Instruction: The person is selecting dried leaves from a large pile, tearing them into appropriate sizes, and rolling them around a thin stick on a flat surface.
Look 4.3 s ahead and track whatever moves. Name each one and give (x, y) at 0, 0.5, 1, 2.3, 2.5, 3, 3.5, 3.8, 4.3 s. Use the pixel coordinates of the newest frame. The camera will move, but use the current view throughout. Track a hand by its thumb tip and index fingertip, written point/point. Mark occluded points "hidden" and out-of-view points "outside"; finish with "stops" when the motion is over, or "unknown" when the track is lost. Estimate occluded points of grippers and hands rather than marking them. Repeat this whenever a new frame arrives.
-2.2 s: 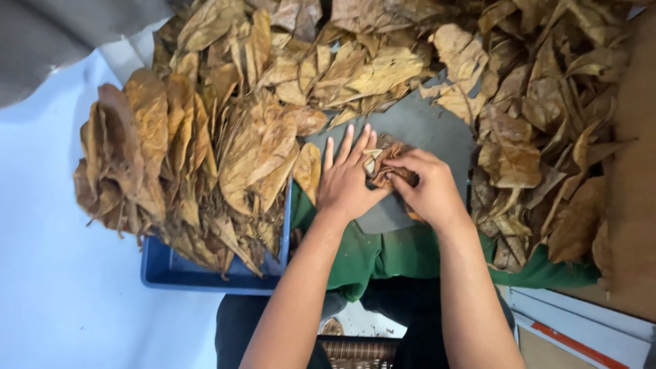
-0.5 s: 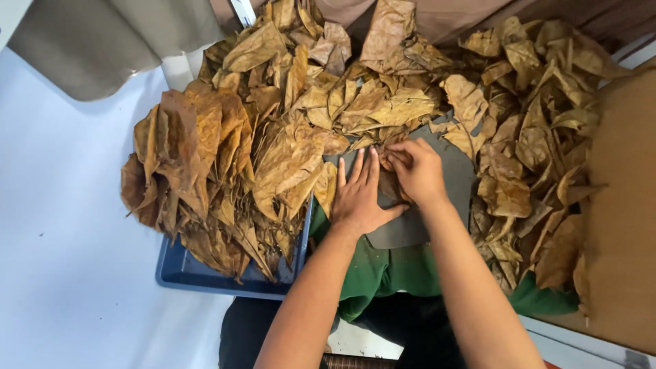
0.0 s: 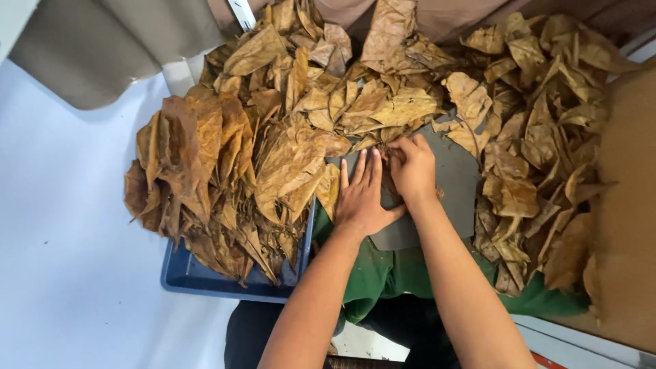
crumpled brown-orange rag: (395, 156) (398, 160) (401, 191) (450, 187) (455, 186) (448, 183) (423, 182) (421, 187) (412, 196)
small oval golden dried leaf: (390, 182) (390, 182) (390, 182) (419, 168) (422, 165) (437, 181) (417, 172) stops
left hand: (406, 209)/(379, 152) (407, 208)/(384, 156) (406, 208)/(383, 156) (411, 194)/(403, 176) (414, 182)/(414, 161) (415, 204)/(405, 170) (407, 204)/(397, 179) (408, 205)/(397, 174) (407, 209)/(396, 162)
right hand: (395, 156)/(391, 149) (400, 163)/(396, 158) (403, 192)/(398, 188) (452, 184)/(457, 173) (457, 183)/(462, 172) (448, 182)/(454, 170) (422, 188)/(424, 176) (417, 191)/(421, 178) (407, 201)/(402, 193)

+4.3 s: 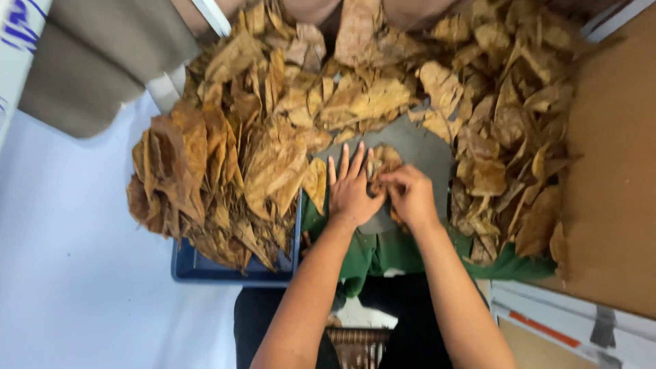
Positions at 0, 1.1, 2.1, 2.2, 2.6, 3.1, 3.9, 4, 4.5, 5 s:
crumpled brown-orange rag: (390, 180) (391, 171) (381, 140) (381, 149) (383, 141) (387, 164) (409, 173) (409, 172) stops
small oval golden dried leaf: (384, 161) (384, 161) (384, 161) (384, 161) (384, 161) (384, 161) (384, 167) (385, 167) (364, 159) (210, 120)
left hand: (385, 193)/(372, 150) (391, 195)/(371, 151) (389, 192)/(367, 149) (391, 191)/(367, 150) (389, 193)/(366, 149) (388, 191)/(365, 143) (382, 184)/(382, 156) (381, 183)/(383, 160) (371, 176)/(369, 159) (229, 139)/(236, 120)
right hand: (385, 185)/(379, 179) (394, 171)/(392, 165) (380, 137)/(378, 133) (382, 146)/(382, 140) (384, 144)/(381, 140) (384, 167)/(380, 162) (408, 174)/(410, 165) (409, 174)/(410, 165) (417, 166)/(416, 157) (415, 168)/(414, 160)

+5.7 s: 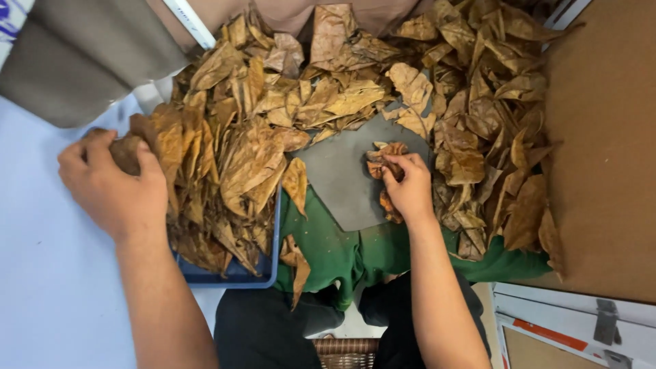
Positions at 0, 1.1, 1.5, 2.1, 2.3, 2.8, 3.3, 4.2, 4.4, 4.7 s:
crumpled brown-orange rag: (385, 166) (381, 151) (397, 180) (402, 163) (402, 163) (391, 160) (360, 161) (360, 151) (369, 181) (357, 145)
small oval golden dried leaf: (118, 152) hidden hidden (101, 166) stops
small pointed tan dried leaf: hidden (478, 60) (467, 48) (369, 152) (364, 156) (360, 158) (335, 161) stops
left hand: (141, 147)/(117, 136) (468, 91)/(471, 90) (448, 48)/(453, 26) (364, 168)/(362, 149) (365, 177)/(357, 158) (364, 183)/(354, 152) (367, 196)/(343, 149) (365, 191)/(344, 149) (358, 192)/(342, 147) (364, 191)/(341, 149)
right hand: (385, 169)/(386, 157) (393, 159)/(392, 159) (384, 164)/(383, 154) (407, 162)/(410, 147) (407, 163)/(411, 148) (393, 160)/(391, 146) (363, 168)/(356, 164) (363, 154)/(360, 147) (367, 188)/(362, 182) (360, 143)/(357, 137)

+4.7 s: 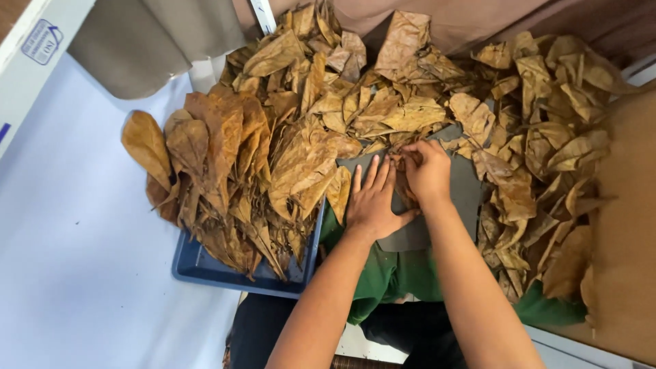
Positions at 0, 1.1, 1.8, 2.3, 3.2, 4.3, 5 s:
crumpled brown-orange rag: (406, 160) (409, 159) (416, 153) (449, 191) (459, 187) (440, 185) (414, 202)
small pointed tan dried leaf: (403, 187) (403, 187) (403, 187) (410, 177) hidden (419, 185) (412, 181)
left hand: (417, 213)/(396, 163) (420, 212)/(397, 162) (418, 210)/(399, 158) (416, 209)/(408, 182) (406, 184)/(412, 163) (413, 203)/(405, 183) (412, 220)/(401, 167)
right hand: (409, 159)/(408, 152) (410, 160)/(408, 154) (420, 152)/(416, 142) (448, 189)/(453, 181) (458, 183)/(462, 172) (437, 187)/(435, 176) (413, 208)/(410, 197)

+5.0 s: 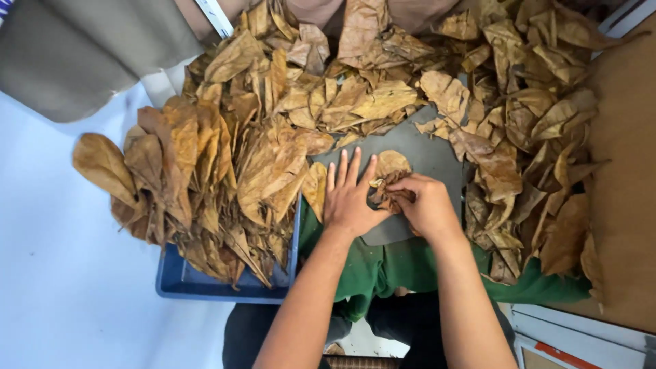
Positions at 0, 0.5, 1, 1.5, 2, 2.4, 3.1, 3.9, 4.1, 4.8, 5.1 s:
crumpled brown-orange rag: (394, 192) (395, 194) (394, 154) (393, 145) (386, 144) (392, 183) (391, 178) (423, 180) stops
small pointed tan dried leaf: (392, 169) (392, 169) (392, 169) (392, 169) (392, 169) (392, 169) (392, 169) (392, 169) (390, 168) (372, 156) (175, 133)
left hand: (393, 211)/(376, 157) (394, 212)/(373, 158) (394, 200)/(374, 158) (394, 203)/(372, 155) (392, 203)/(367, 155) (390, 205)/(366, 156) (390, 202)/(368, 156) (393, 199)/(383, 156) (390, 197)/(391, 163) (363, 172)/(365, 159) (165, 150)/(159, 131)
right hand: (394, 198)/(389, 187) (394, 187)/(389, 183) (389, 157)/(390, 152) (392, 145)/(389, 137) (389, 144)/(384, 140) (396, 180)/(391, 174) (392, 170)/(388, 165) (428, 175)/(424, 165) stops

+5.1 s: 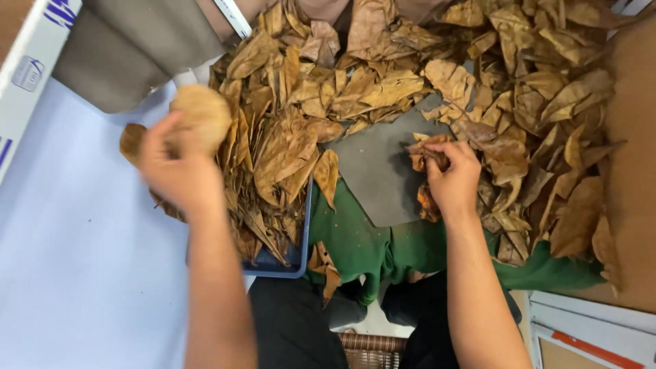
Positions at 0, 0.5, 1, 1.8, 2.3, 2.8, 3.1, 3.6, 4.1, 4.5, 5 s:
crumpled brown-orange rag: (427, 162) (431, 163) (429, 157) (432, 143) (431, 146) (432, 151) (440, 141) stops
small pointed tan dried leaf: (201, 116) (185, 143) (174, 151) stops
folded yellowish dried leaf: hidden hidden hidden (324, 31) (335, 13) (411, 99) (411, 146) (411, 136) (399, 144) (401, 159) (399, 162)
left hand: (193, 132)/(188, 114) (187, 149)/(181, 150) (266, 43)/(263, 47) (333, 59)/(332, 61) (321, 36)/(319, 31) (395, 125)/(395, 118) (395, 164)/(393, 151) (400, 148)/(398, 150) (395, 165)/(399, 164) (389, 165)/(390, 164) (388, 174)/(393, 148)
right hand: (431, 162)/(429, 150) (430, 160)/(429, 148) (428, 162)/(425, 149) (428, 157)/(426, 144) (428, 157)/(426, 145) (415, 149)/(424, 138) (413, 161)/(419, 149) (395, 159)/(393, 154) (405, 153)/(400, 146) (397, 161)/(402, 159) (403, 167)/(421, 143)

